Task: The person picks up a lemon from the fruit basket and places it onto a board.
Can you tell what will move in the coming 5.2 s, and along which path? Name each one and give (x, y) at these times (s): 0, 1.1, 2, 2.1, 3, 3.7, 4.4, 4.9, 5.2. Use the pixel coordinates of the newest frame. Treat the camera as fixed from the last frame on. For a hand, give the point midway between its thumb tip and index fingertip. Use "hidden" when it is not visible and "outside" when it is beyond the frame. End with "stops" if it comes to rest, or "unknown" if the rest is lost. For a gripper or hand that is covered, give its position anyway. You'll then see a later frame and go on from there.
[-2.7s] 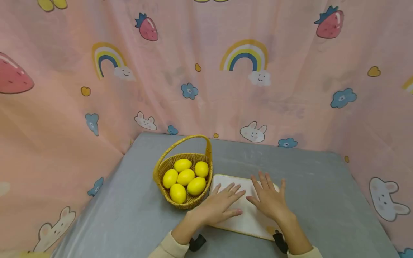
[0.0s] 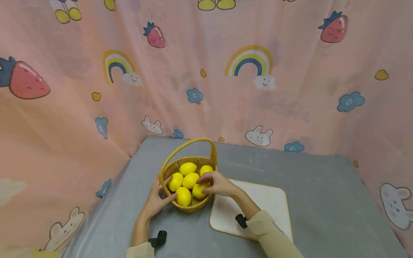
yellow lemon: (200, 191) (197, 194) (245, 176) (254, 179) (282, 194) (284, 193) stops
right hand: (205, 187) (199, 194) (246, 170) (255, 172) (284, 186) (287, 184) (290, 178) (274, 163) (249, 162)

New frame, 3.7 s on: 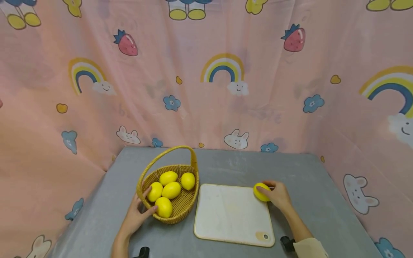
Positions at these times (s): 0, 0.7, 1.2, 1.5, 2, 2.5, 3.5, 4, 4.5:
right hand: (265, 184) (267, 177) (252, 165) (229, 166) (202, 171) (191, 172) (185, 181) (187, 182) (188, 172)

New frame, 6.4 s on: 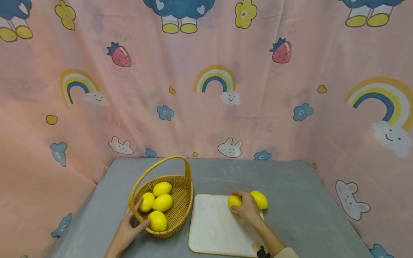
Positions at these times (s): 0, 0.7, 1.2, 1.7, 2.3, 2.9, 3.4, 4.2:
yellow lemon: (157, 221) (157, 221) (157, 221) (157, 221) (158, 221) (156, 219) (156, 220) (179, 198)
right hand: (237, 200) (235, 199) (226, 189) (196, 189) (164, 209) (159, 220) (160, 219) (181, 194)

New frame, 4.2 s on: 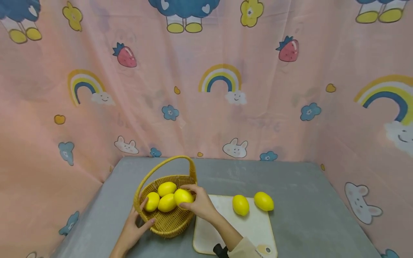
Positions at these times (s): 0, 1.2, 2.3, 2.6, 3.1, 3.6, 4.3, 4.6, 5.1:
yellow lemon: (183, 199) (214, 204) (211, 208) stops
right hand: (186, 194) (217, 199) (215, 190) (202, 186) (190, 190) (176, 200) (168, 203) (167, 205) (170, 203)

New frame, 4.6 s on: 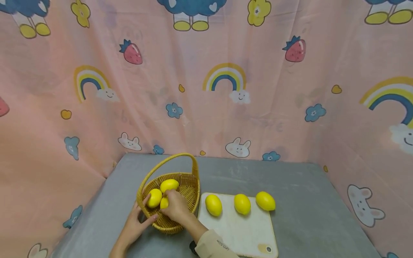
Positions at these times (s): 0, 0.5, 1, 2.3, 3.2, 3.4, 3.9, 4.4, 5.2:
yellow lemon: (165, 204) (169, 203) (186, 194) (264, 223) (267, 227) stops
right hand: (169, 202) (172, 200) (189, 189) (266, 216) (268, 221) (268, 220) (261, 202) (208, 190) (171, 177)

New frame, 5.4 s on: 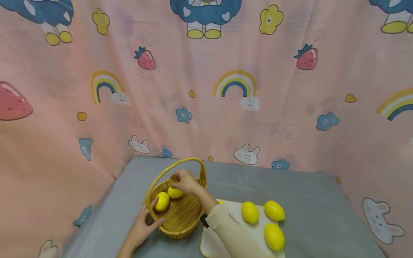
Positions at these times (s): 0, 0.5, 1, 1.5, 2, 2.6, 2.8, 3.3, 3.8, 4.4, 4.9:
yellow lemon: (176, 191) (172, 192) (180, 200) (185, 209) (185, 214) (191, 200) (201, 197) (233, 218) (246, 239) stops
right hand: (176, 182) (173, 192) (182, 198) (184, 210) (183, 216) (190, 197) (202, 192) (234, 210) (245, 232) stops

